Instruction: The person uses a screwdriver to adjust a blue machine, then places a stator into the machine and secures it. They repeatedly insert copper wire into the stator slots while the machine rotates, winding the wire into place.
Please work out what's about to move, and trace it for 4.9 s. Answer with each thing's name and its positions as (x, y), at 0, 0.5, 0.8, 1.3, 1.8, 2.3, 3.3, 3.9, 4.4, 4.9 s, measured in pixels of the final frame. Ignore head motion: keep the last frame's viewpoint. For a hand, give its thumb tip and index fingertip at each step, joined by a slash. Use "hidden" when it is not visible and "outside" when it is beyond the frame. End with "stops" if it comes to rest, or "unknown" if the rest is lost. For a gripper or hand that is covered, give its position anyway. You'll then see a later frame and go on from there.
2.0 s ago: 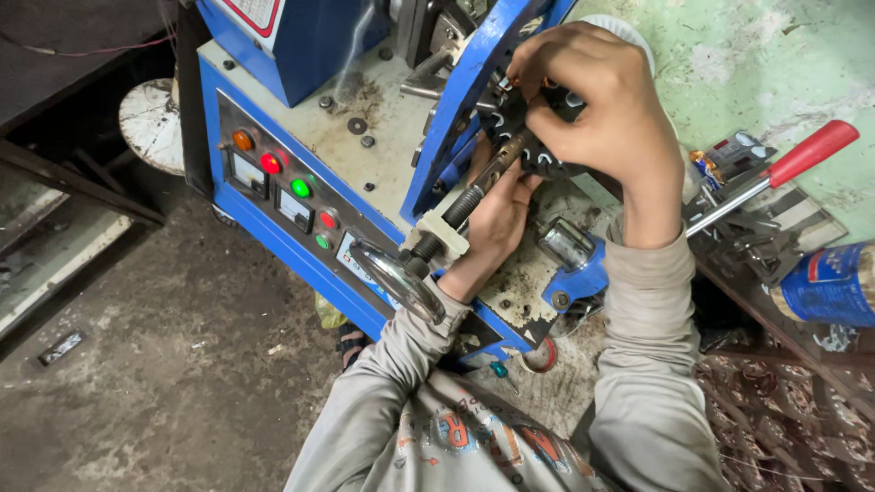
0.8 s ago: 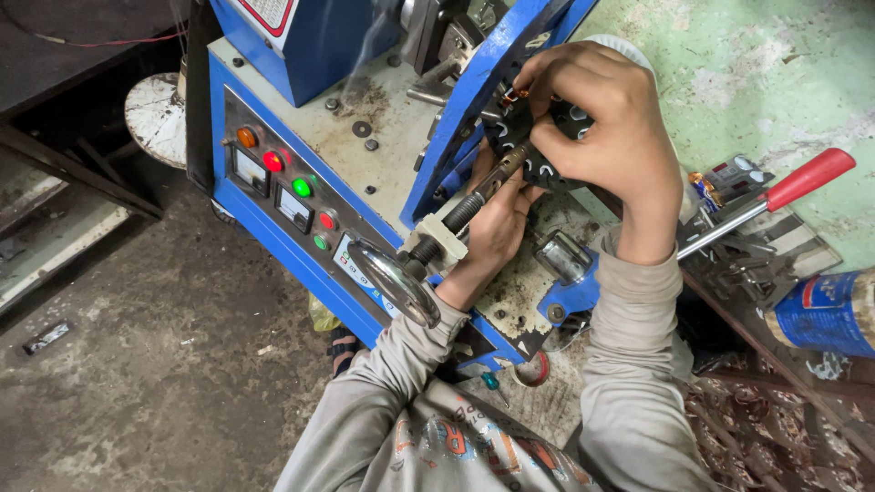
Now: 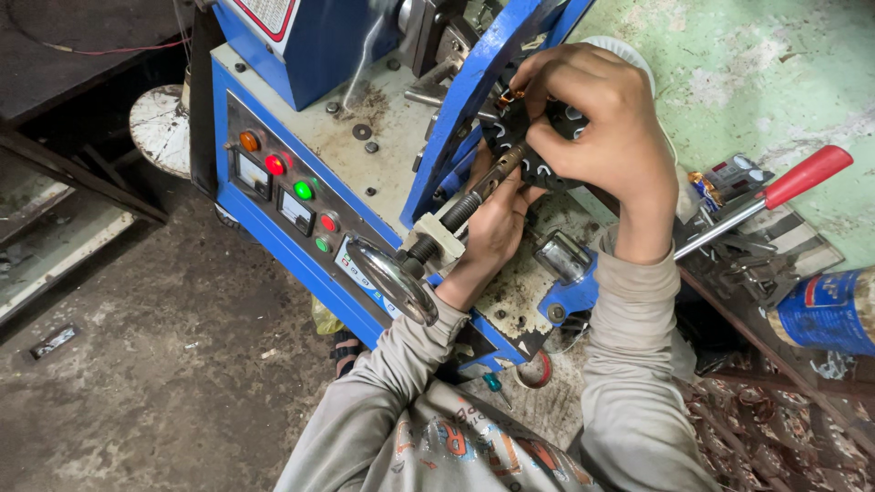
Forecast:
left hand: (517, 165)/(502, 127) (516, 165)/(502, 127) (517, 165)/(505, 127) (516, 165)/(501, 128) (515, 165)/(505, 132) (513, 165)/(502, 130) (512, 168)/(503, 134) (509, 167)/(513, 141) (491, 137)/(506, 115) (489, 133)/(504, 114)

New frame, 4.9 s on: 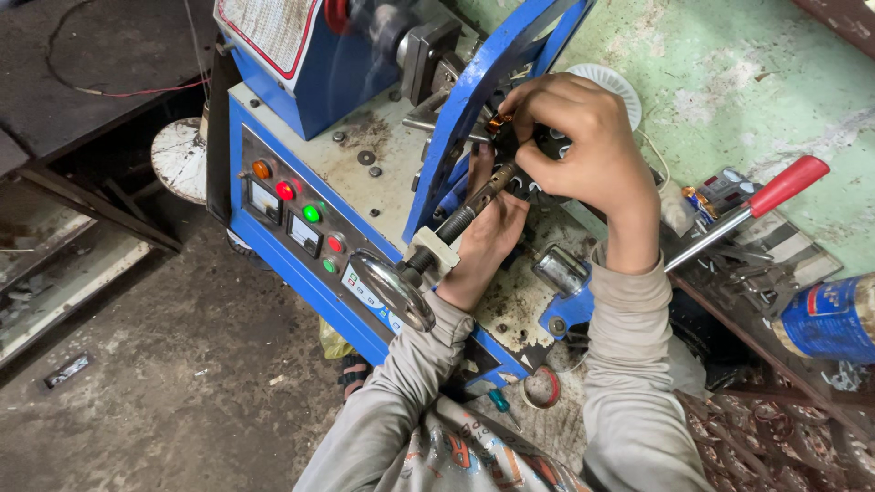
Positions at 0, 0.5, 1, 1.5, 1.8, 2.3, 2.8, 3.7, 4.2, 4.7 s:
left hand: (482, 153)/(495, 135) (481, 147)/(496, 126) (483, 160)/(497, 129) (480, 182)/(493, 139) (486, 157)/(494, 144) (482, 157)/(496, 131) (485, 155)/(499, 138) (482, 153)/(496, 127) (486, 167)/(507, 139) (487, 168)/(510, 135)
right hand: (522, 136)/(529, 134) (523, 134)/(529, 134) (523, 134)/(531, 135) (525, 134)/(528, 133) (524, 134)/(528, 135) (525, 136)/(530, 134) (524, 135)/(530, 134) (522, 132)/(507, 117) (526, 139)/(522, 136) (529, 137)/(521, 137)

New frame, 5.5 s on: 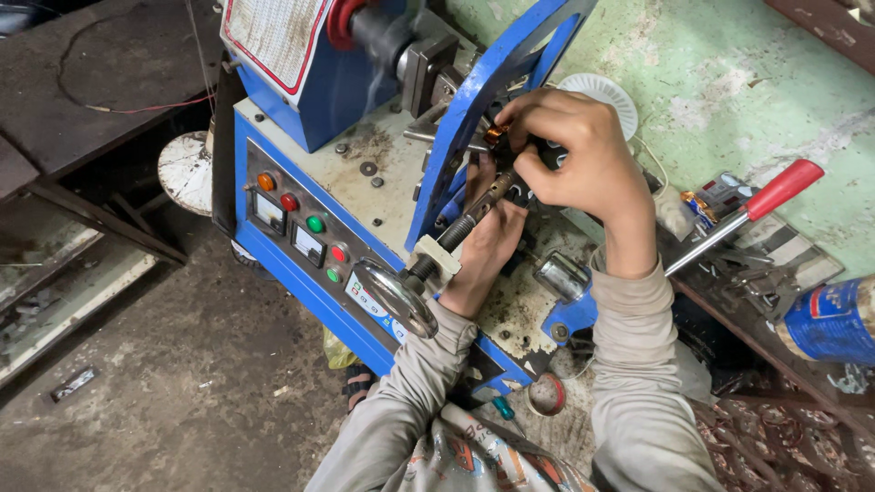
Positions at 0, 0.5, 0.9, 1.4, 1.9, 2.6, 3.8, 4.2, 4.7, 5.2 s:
black slotted stator with copper coils: (521, 160) (523, 158) (524, 158) (528, 158) (530, 157) (541, 150) (553, 155) (546, 155) (537, 151) (542, 148)
metal lever with red handle: (755, 206) (755, 206) (755, 206) (755, 206) (755, 206) (755, 206) (664, 434) (655, 419) (765, 303) (789, 224)
metal winding spindle with flyer arm: (383, 40) (383, 40) (383, 40) (383, 40) (383, 40) outside (388, 38) stops
left hand: (528, 183)/(494, 148) (487, 195)/(493, 155) (489, 170)/(496, 154) (516, 191)/(497, 155) (486, 184)/(498, 153) outside (481, 144)/(511, 117) (468, 147)/(485, 129) (479, 153)/(475, 139) (481, 160)/(488, 146)
right hand: (526, 145)/(521, 144) (527, 145)/(523, 143) (529, 145)/(524, 144) (531, 147)/(525, 143) (534, 146)/(528, 143) (536, 138)/(536, 129) (669, 472)/(655, 491) outside/(656, 488) outside/(854, 287) outside/(862, 163)

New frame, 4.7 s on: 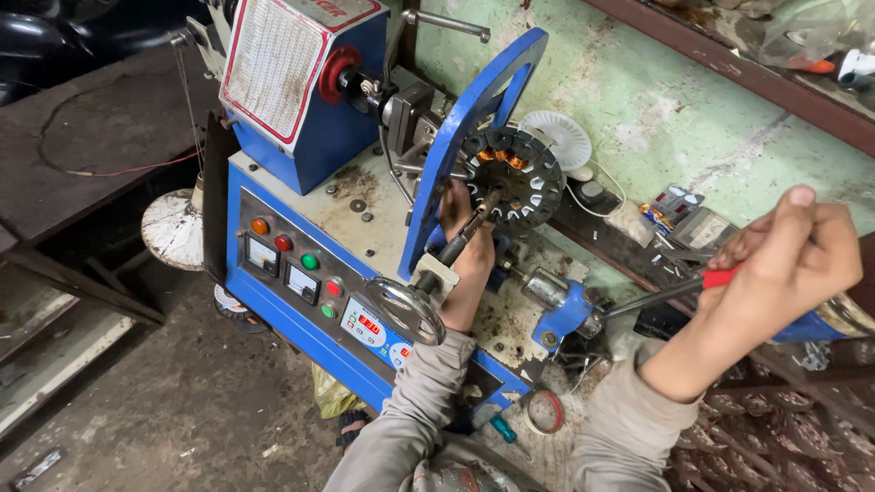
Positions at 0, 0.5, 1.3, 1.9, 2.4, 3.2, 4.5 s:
metal lever with red handle: (711, 279) (721, 221) (698, 217) stops
left hand: (459, 184)/(453, 173) (461, 190)/(465, 178) (394, 346)/(394, 329) (332, 314)/(332, 311) (341, 324)/(332, 323) (488, 203)/(470, 184) (470, 184)/(485, 165)
right hand: (805, 207)/(770, 253) (777, 135)/(765, 165) (496, 162)/(484, 153) (513, 160)/(504, 151) (510, 168)/(493, 169) (510, 158)/(504, 160) (521, 160)/(511, 162)

